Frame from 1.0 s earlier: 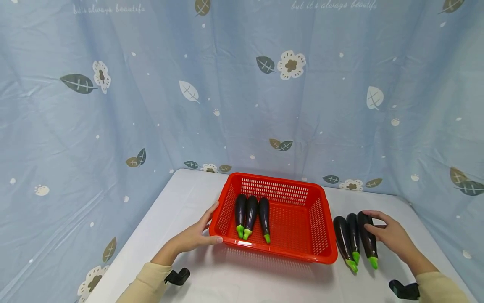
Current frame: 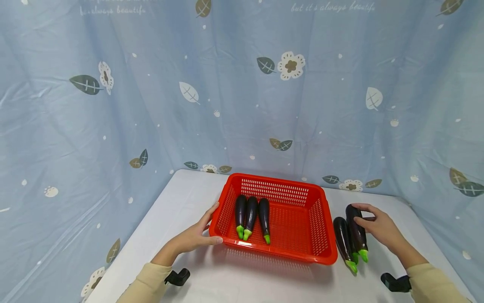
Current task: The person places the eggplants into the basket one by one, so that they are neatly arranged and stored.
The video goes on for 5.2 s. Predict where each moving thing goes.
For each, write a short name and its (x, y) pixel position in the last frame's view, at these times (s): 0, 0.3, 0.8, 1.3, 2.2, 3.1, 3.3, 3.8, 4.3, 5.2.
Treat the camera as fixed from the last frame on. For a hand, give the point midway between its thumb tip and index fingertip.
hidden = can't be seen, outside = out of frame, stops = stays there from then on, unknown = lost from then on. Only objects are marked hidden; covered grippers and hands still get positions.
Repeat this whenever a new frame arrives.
dark purple eggplant with green stem: (357, 231) (353, 227) (348, 221) (341, 217) (323, 212) (304, 207) (300, 206) (292, 210) (285, 214) (277, 218)
right hand: (354, 213) (349, 210) (345, 204) (337, 199) (320, 193) (301, 189) (297, 189) (287, 195) (281, 199) (272, 206)

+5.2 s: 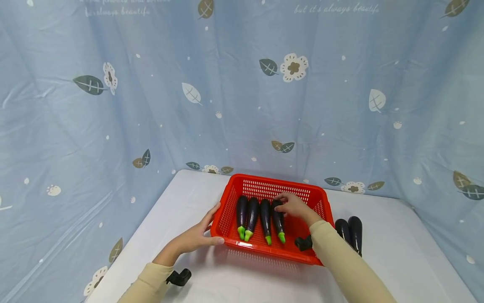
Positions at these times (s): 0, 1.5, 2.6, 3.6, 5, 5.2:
right hand: (274, 207) (279, 201) (303, 190) (323, 193) (356, 216) (357, 219)

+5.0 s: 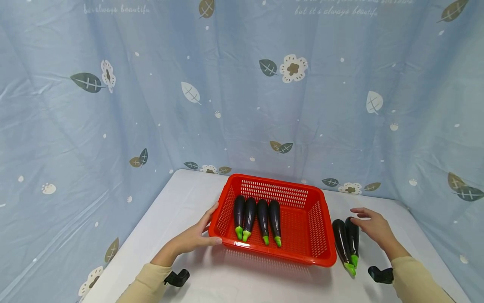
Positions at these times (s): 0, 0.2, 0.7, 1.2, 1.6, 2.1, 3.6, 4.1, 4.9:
dark purple eggplant with green stem: (353, 239) (353, 239) (353, 241) (361, 244) (365, 247) (366, 246) (352, 229) (346, 222) (336, 215)
right hand: (353, 217) (354, 220) (352, 225) (359, 228) (364, 230) (364, 230) (351, 212) (344, 207) (334, 200)

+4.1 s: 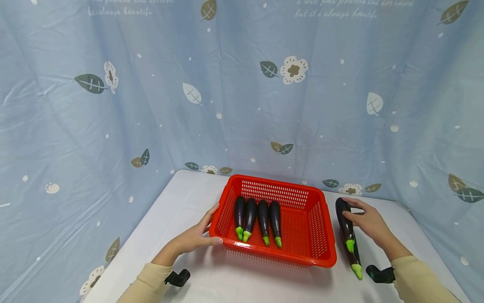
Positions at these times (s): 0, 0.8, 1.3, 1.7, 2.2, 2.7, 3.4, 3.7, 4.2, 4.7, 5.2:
dark purple eggplant with green stem: (346, 223) (336, 216) (326, 212) (317, 211) (307, 212) (297, 213) (288, 221) (287, 225) stops
right hand: (344, 207) (334, 200) (324, 196) (316, 195) (304, 196) (292, 199) (283, 208) (284, 212) (287, 210) (290, 206) (298, 200)

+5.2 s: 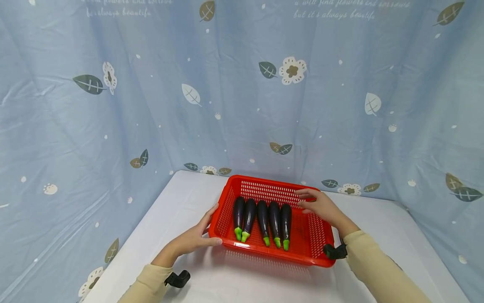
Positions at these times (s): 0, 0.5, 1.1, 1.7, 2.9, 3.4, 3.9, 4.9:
dark purple eggplant with light green stem: (347, 236) (347, 236) (347, 236) (347, 236) (349, 246) (359, 248) (360, 248) (362, 236)
right hand: (297, 199) (307, 199) (321, 199) (335, 208) (347, 230) (357, 233) (357, 231) (356, 219)

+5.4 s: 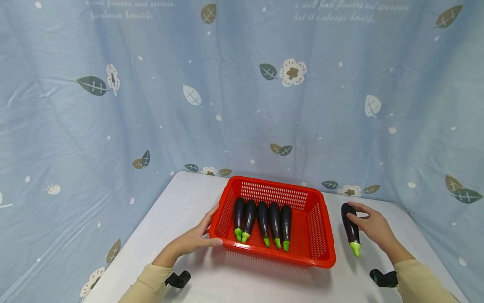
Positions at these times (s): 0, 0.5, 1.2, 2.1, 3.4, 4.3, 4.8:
dark purple eggplant with light green stem: (351, 227) (344, 221) (328, 213) (301, 216) (297, 231) stops
right hand: (349, 211) (343, 204) (326, 195) (299, 200) (295, 215) (296, 209) (306, 206)

